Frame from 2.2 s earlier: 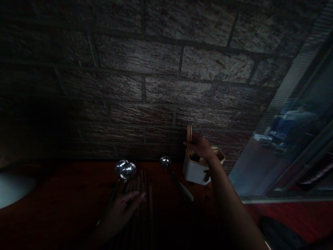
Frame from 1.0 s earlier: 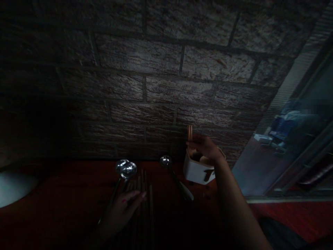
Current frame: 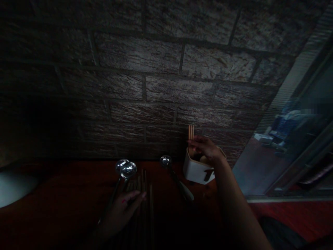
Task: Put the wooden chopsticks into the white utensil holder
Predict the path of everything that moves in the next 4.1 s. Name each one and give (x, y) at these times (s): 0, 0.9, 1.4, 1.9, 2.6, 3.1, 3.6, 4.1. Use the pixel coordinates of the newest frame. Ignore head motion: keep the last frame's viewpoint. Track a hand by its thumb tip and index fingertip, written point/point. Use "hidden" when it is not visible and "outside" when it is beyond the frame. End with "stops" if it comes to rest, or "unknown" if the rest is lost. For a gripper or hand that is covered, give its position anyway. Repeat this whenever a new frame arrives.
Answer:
left hand: (145, 194)/(147, 200) (144, 194)/(146, 201) (144, 194)/(145, 199) (145, 194)/(146, 201) (144, 194)/(146, 201) (145, 194)/(146, 202) (144, 193)/(145, 202) (139, 187)/(141, 194)
right hand: (188, 142)/(190, 141) (191, 138)/(191, 138) (189, 140)/(189, 140) (189, 139)/(190, 139) (189, 139)/(190, 139) (195, 134)/(195, 134) (193, 134)/(193, 136) (195, 130)/(195, 139)

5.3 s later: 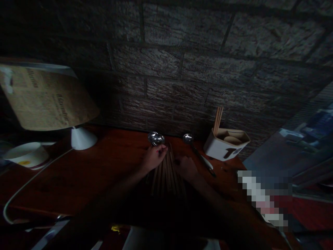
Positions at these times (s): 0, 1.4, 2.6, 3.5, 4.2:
wooden chopstick: hidden (176, 161) (168, 157) (175, 164) (182, 157)
wooden chopstick: hidden (179, 161) (192, 150) (178, 164) (184, 158)
left hand: (167, 149)/(168, 151) (173, 151)/(174, 151) (169, 144)/(171, 143) (174, 154)/(175, 150) (184, 169)/(186, 165)
right hand: (174, 163)/(174, 164) (174, 156)/(176, 159) (193, 144)/(187, 142) (175, 156)/(172, 159) (183, 150)/(180, 151)

